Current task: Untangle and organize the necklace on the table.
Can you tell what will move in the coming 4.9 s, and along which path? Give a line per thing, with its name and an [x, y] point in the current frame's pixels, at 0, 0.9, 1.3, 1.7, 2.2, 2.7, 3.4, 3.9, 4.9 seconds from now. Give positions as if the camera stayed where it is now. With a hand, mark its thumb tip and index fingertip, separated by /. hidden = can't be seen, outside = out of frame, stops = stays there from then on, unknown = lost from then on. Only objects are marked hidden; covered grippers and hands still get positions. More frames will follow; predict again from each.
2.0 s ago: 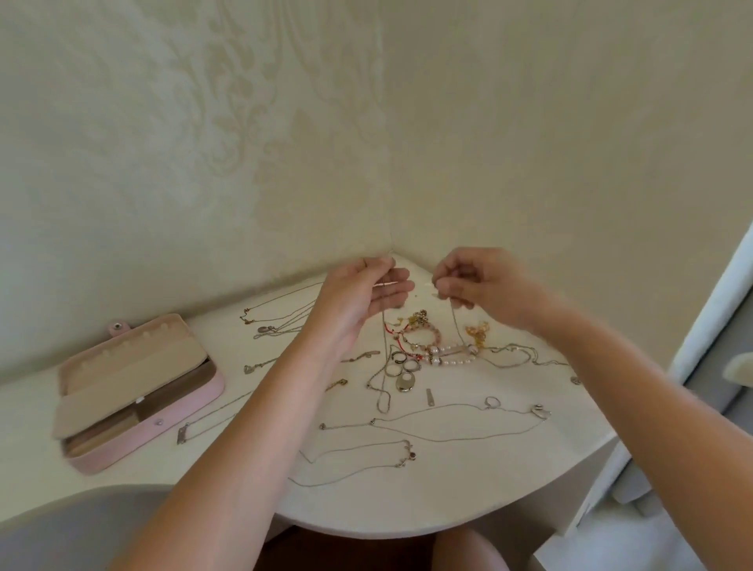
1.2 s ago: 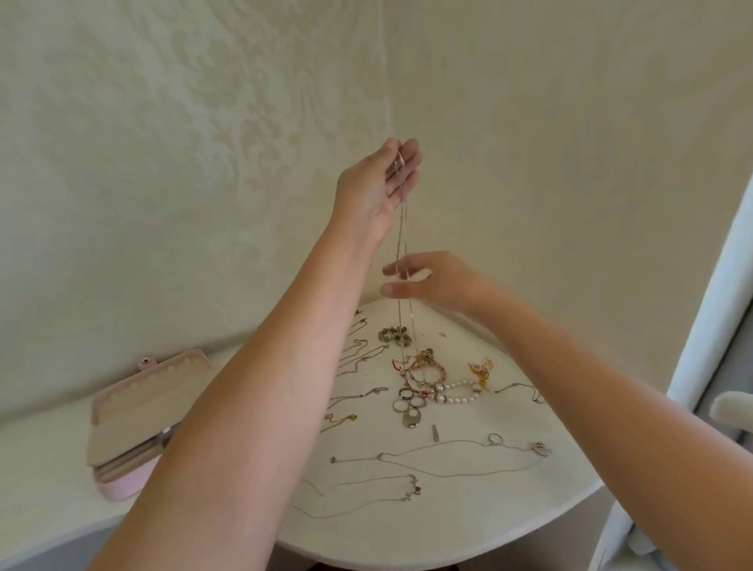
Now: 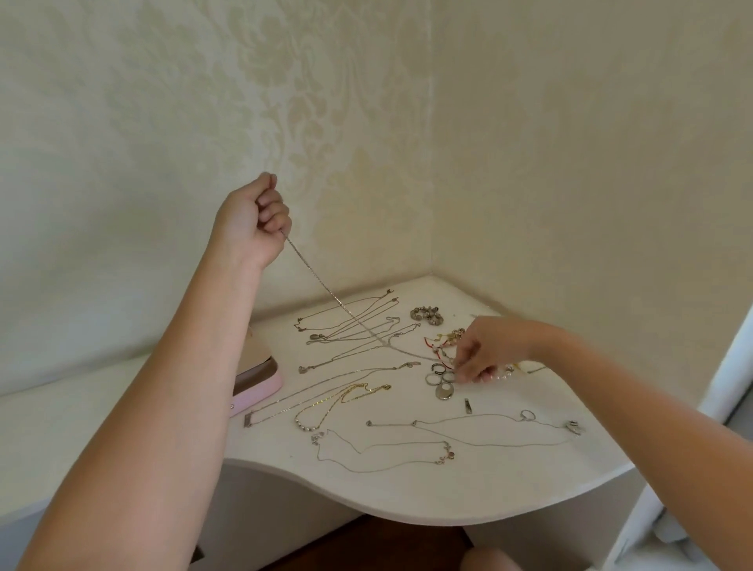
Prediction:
long silver chain necklace: [351, 313] [427, 292] [426, 298] [414, 295] [384, 308] [390, 285] [387, 379] [412, 416] [411, 421]
oval silver pendant: [445, 391] [445, 391] [445, 391] [445, 391] [445, 391] [446, 387] [438, 317] [427, 337] [414, 342]
left hand: [271, 180]/[273, 184] [392, 186]/[398, 190] [400, 190]/[405, 194] [384, 192]/[389, 198] [366, 169]/[362, 180] [343, 149]/[339, 161] [395, 281]/[389, 302] [413, 337]/[420, 342] [402, 336]/[409, 336]
right hand: [455, 382]/[464, 379] [530, 316]/[524, 316] [527, 319]/[515, 315] [512, 322]/[515, 322] [462, 340]/[450, 342] [452, 397]/[442, 385] [439, 319]/[436, 329] [428, 340]/[422, 348] [415, 341]/[399, 334]

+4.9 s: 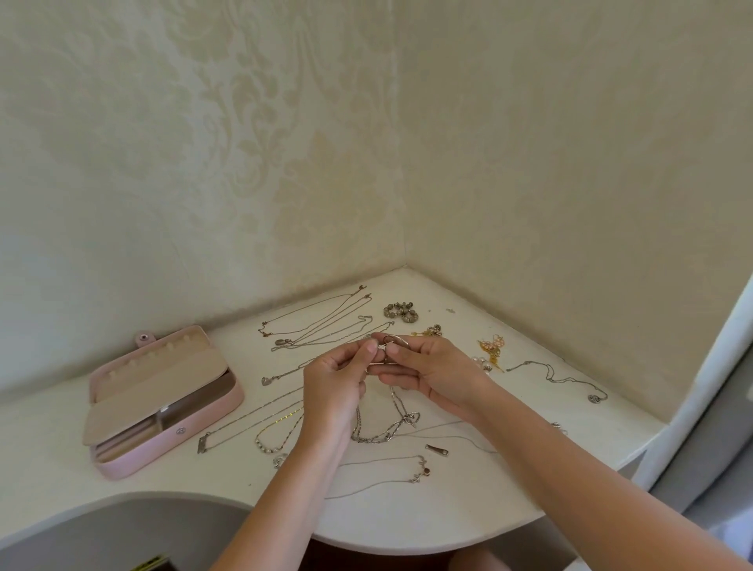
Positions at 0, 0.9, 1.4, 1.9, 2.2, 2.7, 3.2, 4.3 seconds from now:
long silver chain necklace: [382, 436] [370, 409] [365, 362] [355, 369] [370, 396] [366, 407] [376, 426] [377, 396]
oval silver pendant: [384, 347] [382, 365] [364, 401] [368, 405] [366, 410] [366, 409] hidden [365, 407]
small silver bar pendant: [437, 450] [437, 450] [437, 450] [437, 450] [438, 450] [430, 396] [421, 342] [416, 348]
left hand: [371, 342]/[377, 342] [336, 338]/[347, 342] [329, 274]/[341, 282] [375, 266]/[379, 275] [399, 322]/[403, 327] [395, 333]/[399, 346] [407, 343]/[406, 362] [413, 333]/[405, 343]
right hand: [384, 346]/[368, 339] [368, 338]/[368, 363] [351, 291]/[353, 284] [382, 273]/[388, 276] [433, 450]/[436, 434] [432, 435]/[440, 437] [424, 340]/[426, 336] [416, 350]/[435, 343]

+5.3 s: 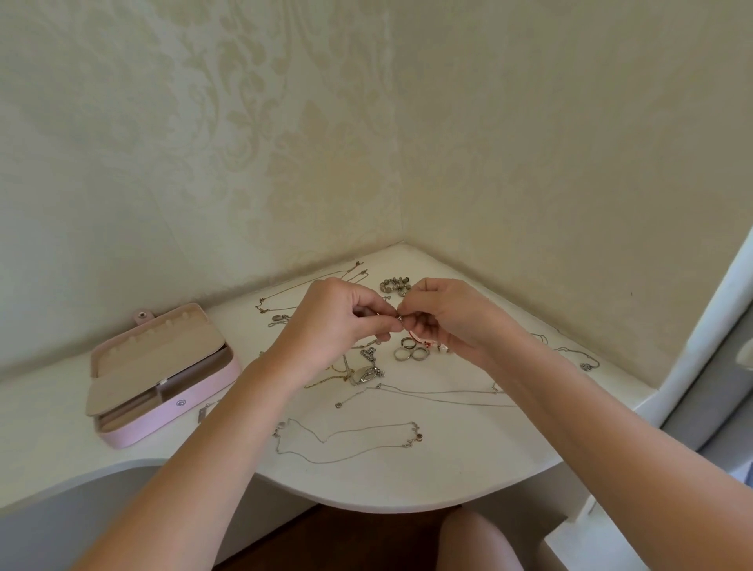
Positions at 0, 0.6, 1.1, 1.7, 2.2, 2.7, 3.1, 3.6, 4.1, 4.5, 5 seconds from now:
long silver chain necklace: [368, 363] [363, 368] [368, 363] [341, 354] [302, 211] [249, 185] [259, 79] [210, 98] [167, 97] [146, 83] [232, 193]
oval silver pendant: [360, 376] [359, 377] [362, 376] [361, 376] [321, 382] [280, 337] [311, 291] [249, 311] [177, 333] [140, 260] [262, 271]
small silver bar pendant: [399, 317] [388, 294] [385, 304] [378, 263] [301, 21] outside hidden hidden hidden hidden hidden
left hand: [405, 321]/[405, 320] [389, 303]/[390, 304] [386, 310]/[387, 308] [333, 276]/[341, 280] [296, 246]/[301, 251] [250, 205]/[289, 209] [265, 114]/[291, 128] [212, 104]/[235, 128] [110, 155]/[126, 173] [17, 32]/[50, 30] [178, 73]/[184, 49]
right hand: [395, 311]/[405, 309] [377, 351]/[365, 325] [383, 326]/[371, 325] [381, 266]/[378, 262] [318, 33]/[313, 29] outside outside outside outside [321, 175]/[317, 174] [263, 244]/[258, 264]

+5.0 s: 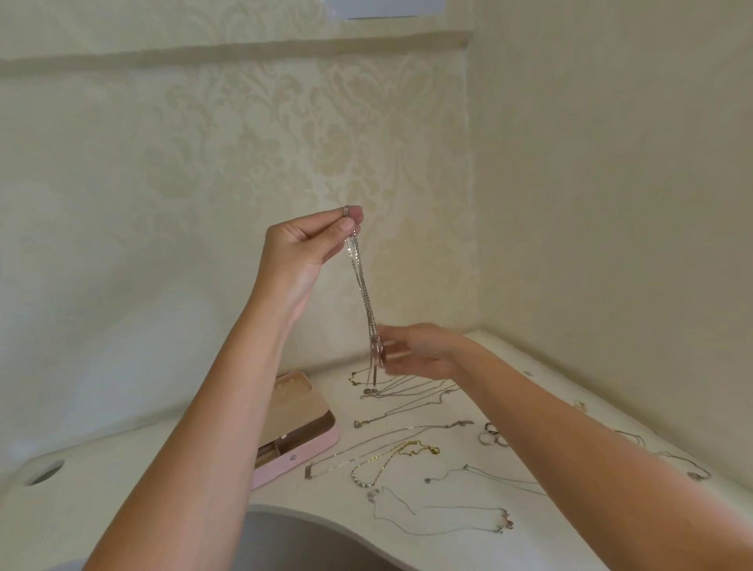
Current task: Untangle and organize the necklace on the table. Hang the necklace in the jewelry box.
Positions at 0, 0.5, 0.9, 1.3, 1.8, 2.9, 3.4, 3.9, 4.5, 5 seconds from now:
long silver chain necklace: [364, 292] [325, 292] [299, 323] [288, 326] [267, 345] [310, 398] [285, 392] [288, 379] [330, 456] [328, 464]
oval silver pendant: [379, 351] [340, 374] [323, 419] [316, 403] hidden [315, 413] [296, 408] [293, 401] hidden hidden
left hand: [351, 225]/[357, 211] [299, 236]/[305, 230] [285, 253]/[283, 269] [275, 261]/[292, 263] [265, 257]/[280, 256] [283, 379]/[314, 379] [313, 408]/[329, 406] [298, 435]/[358, 455] [316, 440]/[333, 431] [318, 444]/[338, 426]
right hand: [374, 328]/[368, 344] [319, 297]/[300, 300] [299, 342]/[281, 341] [287, 339]/[268, 346] [276, 351]/[251, 353] [288, 372]/[291, 371] [277, 351]/[273, 361] [279, 348]/[277, 359] [301, 428]/[298, 439] [307, 446]/[306, 449]

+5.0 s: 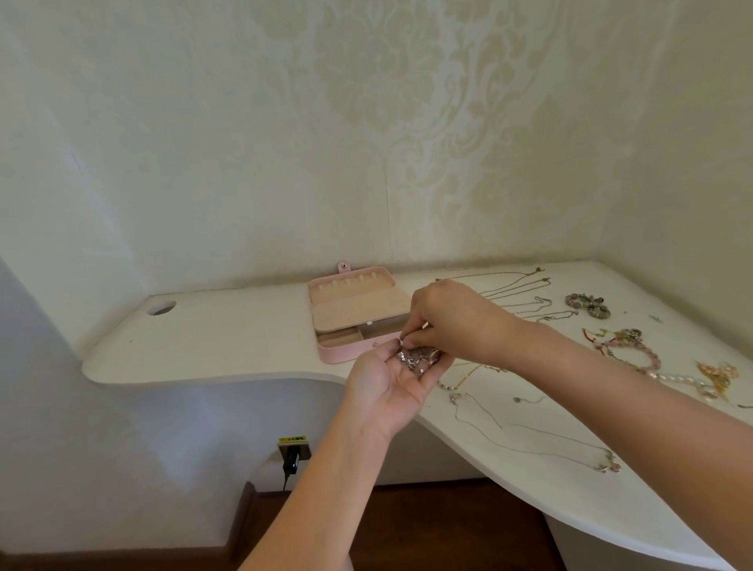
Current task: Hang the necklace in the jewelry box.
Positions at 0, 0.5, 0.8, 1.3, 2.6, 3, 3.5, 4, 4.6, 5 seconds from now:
long silver chain necklace: [419, 359] [379, 296] hidden hidden [399, 316] [400, 323] [388, 329] [377, 335] stops
left hand: [410, 338]/[435, 324] [389, 284]/[387, 292] [337, 254]/[328, 259] [309, 269]/[297, 274] [410, 296]/[410, 310] [411, 307]/[410, 316] [393, 329]/[402, 338] [359, 282]/[363, 294] [437, 350]/[450, 346] [462, 355]/[472, 341]
right hand: [400, 336]/[397, 339] [385, 277]/[401, 289] [387, 271]/[379, 270] [394, 323]/[368, 290] [385, 255]/[395, 270] [385, 256]/[399, 271] [386, 256]/[398, 272] [403, 292]/[388, 286] [514, 332]/[498, 328] [578, 349]/[564, 341]

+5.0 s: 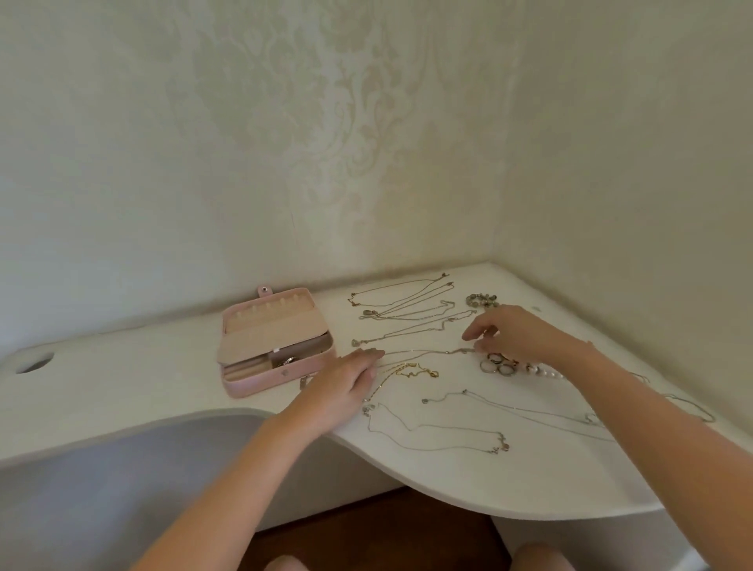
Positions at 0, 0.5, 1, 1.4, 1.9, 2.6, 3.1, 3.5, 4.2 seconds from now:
thin necklace with rectangular pendant: [406, 356] [401, 360] [402, 354] [369, 304] [313, 264] [242, 222] [256, 238] [241, 237] [220, 251]
left hand: [373, 367]/[383, 350] [380, 375]/[391, 360] [375, 375]/[385, 357] [348, 368]/[360, 380] [283, 363]/[300, 373] [235, 310]/[239, 303] [257, 305]/[239, 314] stops
right hand: [474, 345]/[463, 339] [429, 350]/[439, 352] [449, 333]/[444, 336] [395, 238]/[391, 242] [326, 173]/[309, 172] [209, 130]/[193, 136] [212, 152]/[202, 159] [201, 153]/[189, 159] [185, 198]/[180, 202]

